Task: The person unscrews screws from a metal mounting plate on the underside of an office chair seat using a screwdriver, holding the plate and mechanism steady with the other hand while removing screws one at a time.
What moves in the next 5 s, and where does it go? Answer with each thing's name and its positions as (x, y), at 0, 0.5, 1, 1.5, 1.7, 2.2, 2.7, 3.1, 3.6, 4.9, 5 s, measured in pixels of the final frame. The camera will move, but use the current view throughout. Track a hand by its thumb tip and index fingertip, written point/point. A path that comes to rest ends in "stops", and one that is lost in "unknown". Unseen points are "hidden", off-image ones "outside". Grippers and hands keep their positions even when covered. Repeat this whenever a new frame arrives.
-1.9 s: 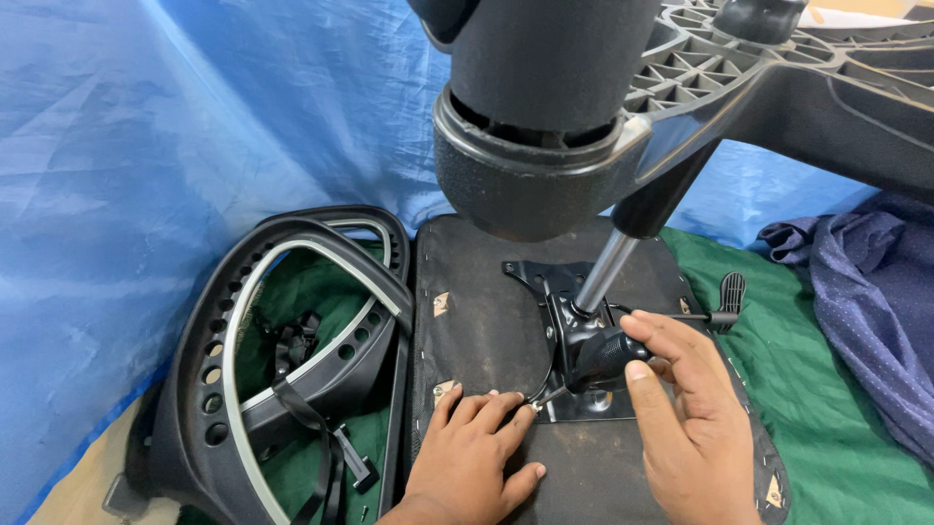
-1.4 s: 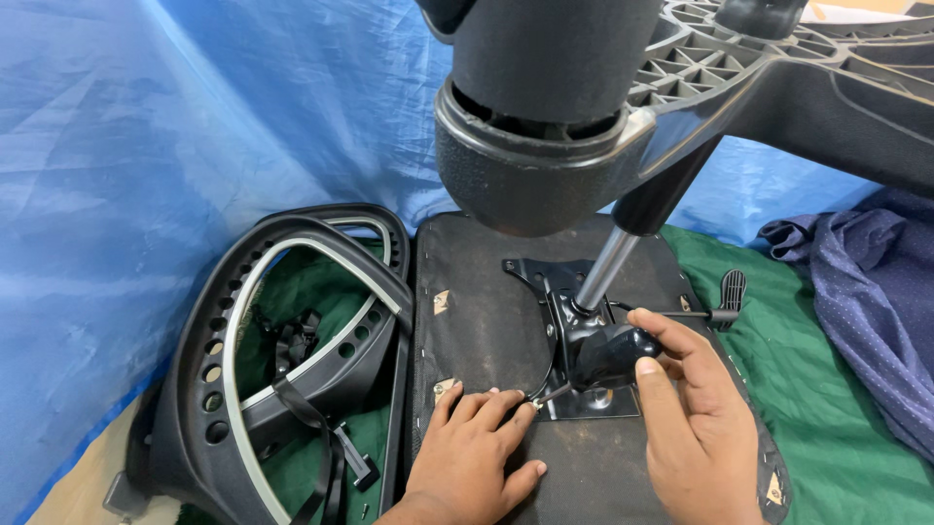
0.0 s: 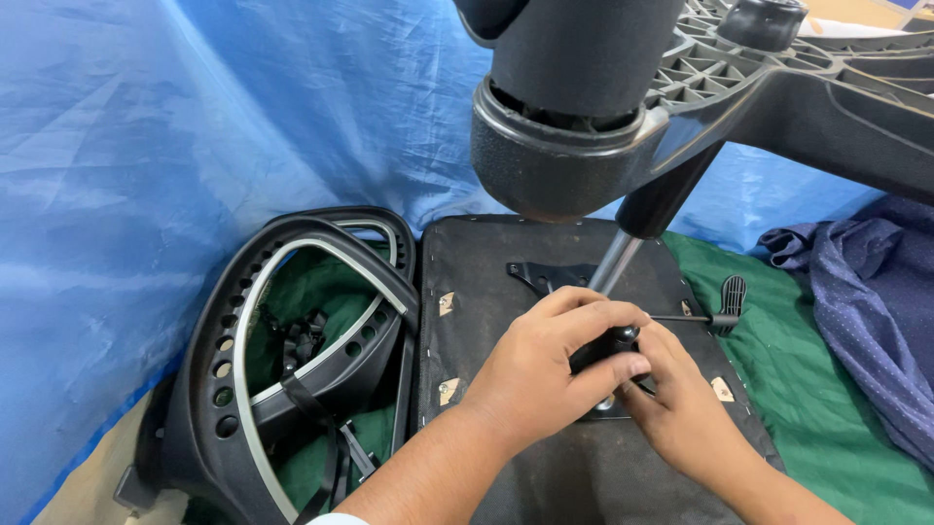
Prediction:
black-handled screwdriver: (606, 347) (588, 325) (584, 342) (613, 345) (614, 345) (614, 345) (598, 348) (608, 341) (620, 332) (602, 312) (607, 321)
left hand: (632, 365)/(637, 323) (618, 339)/(613, 301) (632, 343)/(574, 331) (668, 346)/(651, 353) (633, 330)/(644, 329) (662, 367)/(622, 331) (652, 344)/(625, 347) (631, 319)/(637, 325) (655, 333)/(615, 325) (635, 316)/(616, 296) (642, 321)/(605, 311)
right hand: (611, 384)/(612, 326) (615, 386)/(619, 320) (616, 383)/(616, 321) (616, 386)/(624, 327) (615, 385)/(627, 324) (623, 381)/(625, 319) (623, 384)/(622, 328) (610, 378)/(615, 313) (606, 373)/(605, 325) (599, 378)/(590, 312) (599, 375)/(592, 315)

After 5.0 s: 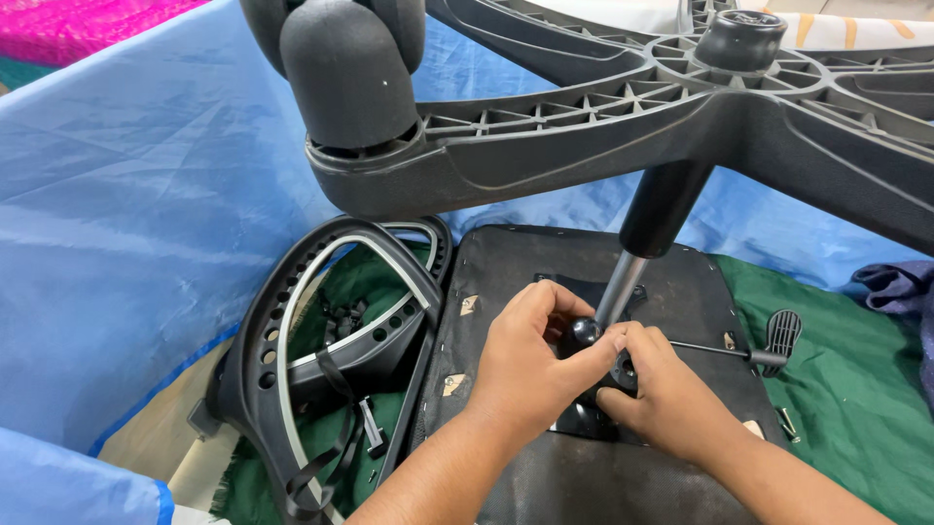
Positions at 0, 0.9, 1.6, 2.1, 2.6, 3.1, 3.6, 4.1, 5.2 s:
black-handled screwdriver: (581, 335) (564, 327) (563, 359) (566, 343) (586, 319) (595, 348) (575, 357) stops
left hand: (615, 340)/(583, 325) (576, 330)/(594, 325) (604, 361)/(551, 352) (625, 333)/(612, 337) (611, 332)/(600, 311) (597, 395)/(576, 333) (531, 432)/(541, 402) (536, 419)/(529, 412) (528, 465)/(533, 415)
right hand: (601, 396)/(603, 334) (599, 395)/(608, 345) (594, 390)/(607, 348) (597, 394)/(601, 340) (610, 372)/(608, 345) (582, 346)/(590, 313) (594, 360)/(574, 322) (588, 376)/(582, 328) (585, 377)/(576, 335)

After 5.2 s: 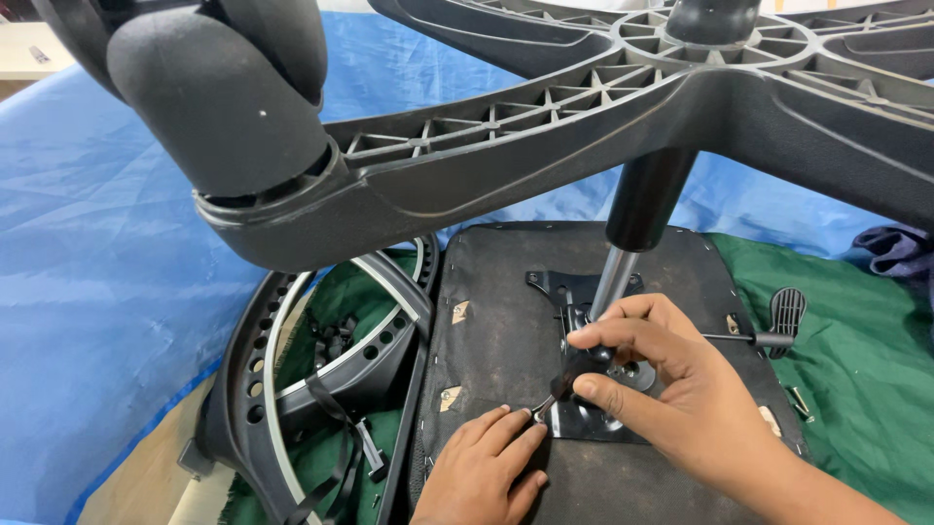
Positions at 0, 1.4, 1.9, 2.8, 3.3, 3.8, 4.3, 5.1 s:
black-handled screwdriver: (578, 370) (574, 373) (579, 376) (574, 376) (569, 373) (576, 370) (573, 372) (597, 356)
left hand: (540, 479)/(540, 426) (553, 496)/(547, 427) (551, 496)/(546, 425) (550, 496)/(545, 428) (544, 496)/(547, 431) (546, 433)/(544, 420) stops
right hand: (588, 390)/(575, 345) (568, 405)/(561, 353) (600, 398)/(584, 340) (571, 389)/(565, 348) (559, 392)/(556, 350) (572, 385)/(564, 332) (591, 381)/(570, 336) (619, 366)/(621, 310)

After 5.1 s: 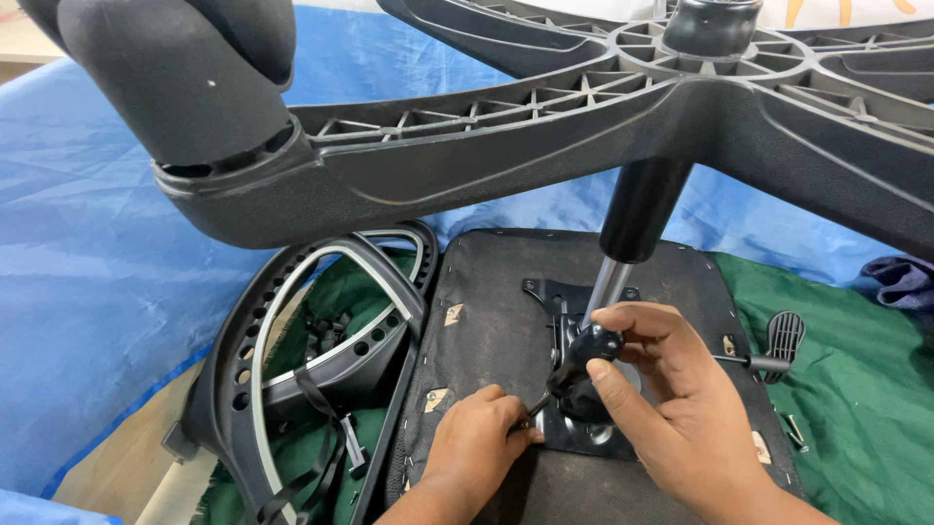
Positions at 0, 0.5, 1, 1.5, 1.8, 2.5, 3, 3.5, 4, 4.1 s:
black-handled screwdriver: (578, 363) (599, 351) (596, 350) (594, 360) (583, 359) (568, 368) (564, 367) (561, 365) (552, 366) (552, 368)
left hand: (536, 437)/(520, 428) (544, 418)/(511, 423) (529, 433)/(520, 423) (544, 435)/(512, 422) (536, 429)/(531, 412) (530, 435)/(525, 421) stops
right hand: (600, 375)/(605, 318) (620, 364)/(630, 315) (614, 368)/(626, 320) (613, 370)/(623, 326) (603, 372)/(615, 327) (583, 393)/(590, 346) (581, 381)/(564, 335) (583, 377)/(568, 322) (569, 382)/(559, 329) (577, 378)/(559, 324)

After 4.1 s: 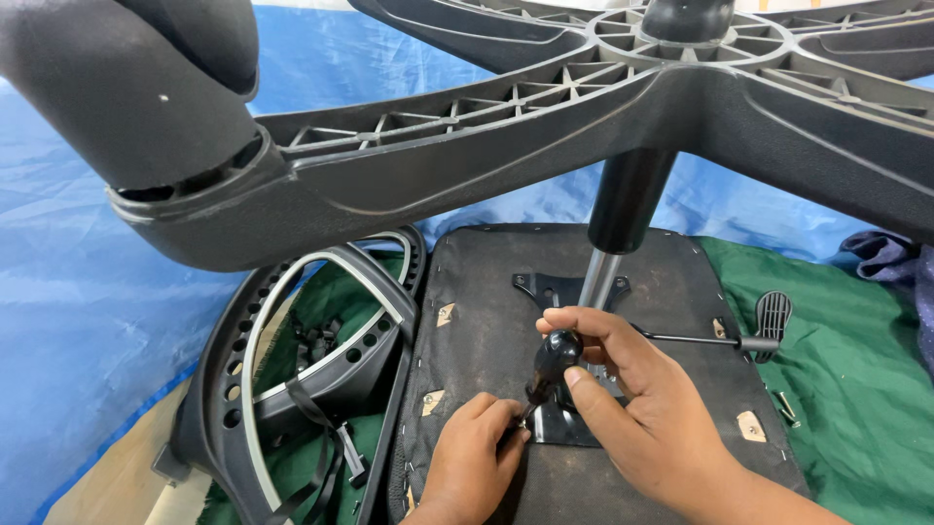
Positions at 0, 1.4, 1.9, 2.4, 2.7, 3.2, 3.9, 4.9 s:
black-handled screwdriver: (550, 366) (783, 367) (757, 397) (741, 396) (737, 392) (718, 398) (728, 403) (706, 396)
left hand: (524, 435)/(519, 417) (503, 422)/(507, 414) (568, 461)/(589, 450) (625, 524)/(646, 450) (634, 516)/(646, 446) (632, 514)/(645, 437) (622, 519)/(645, 445) outside/(603, 468)
right hand: (576, 375)/(554, 322) (831, 361)/(863, 306) (791, 396)/(805, 350) (769, 392)/(781, 344) (759, 390)/(776, 346) (733, 401)/(740, 358) (750, 395)/(756, 356) (733, 382)/(737, 346)

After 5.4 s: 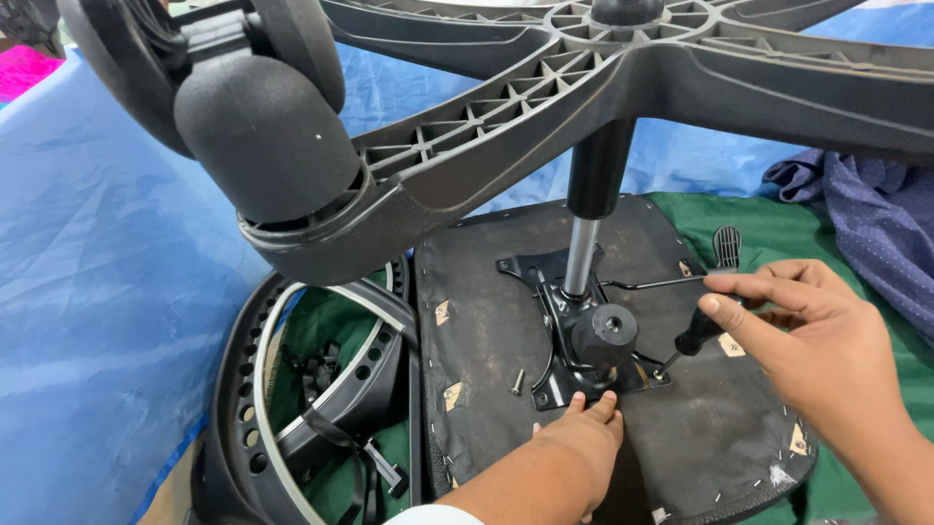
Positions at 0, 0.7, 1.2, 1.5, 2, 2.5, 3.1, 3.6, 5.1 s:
black-handled screwdriver: (698, 331) (698, 328) (701, 324) (707, 313) (700, 318) (702, 322) (702, 317) (694, 315) (698, 326)
left hand: (577, 518)/(620, 412) (609, 512)/(613, 421) (670, 468)/(645, 377) (682, 460)/(651, 369) (683, 451)/(649, 367) (683, 452)/(647, 369) (684, 451)/(648, 367) (682, 452)/(648, 370) (676, 450)/(647, 371)
right hand: (710, 307)/(718, 276) (727, 312)/(702, 286) (709, 315)/(695, 285) (734, 305)/(710, 269) (718, 315)/(706, 278) (713, 319)/(706, 283) (721, 316)/(707, 274) (731, 307)/(701, 274) (713, 322)/(707, 284)

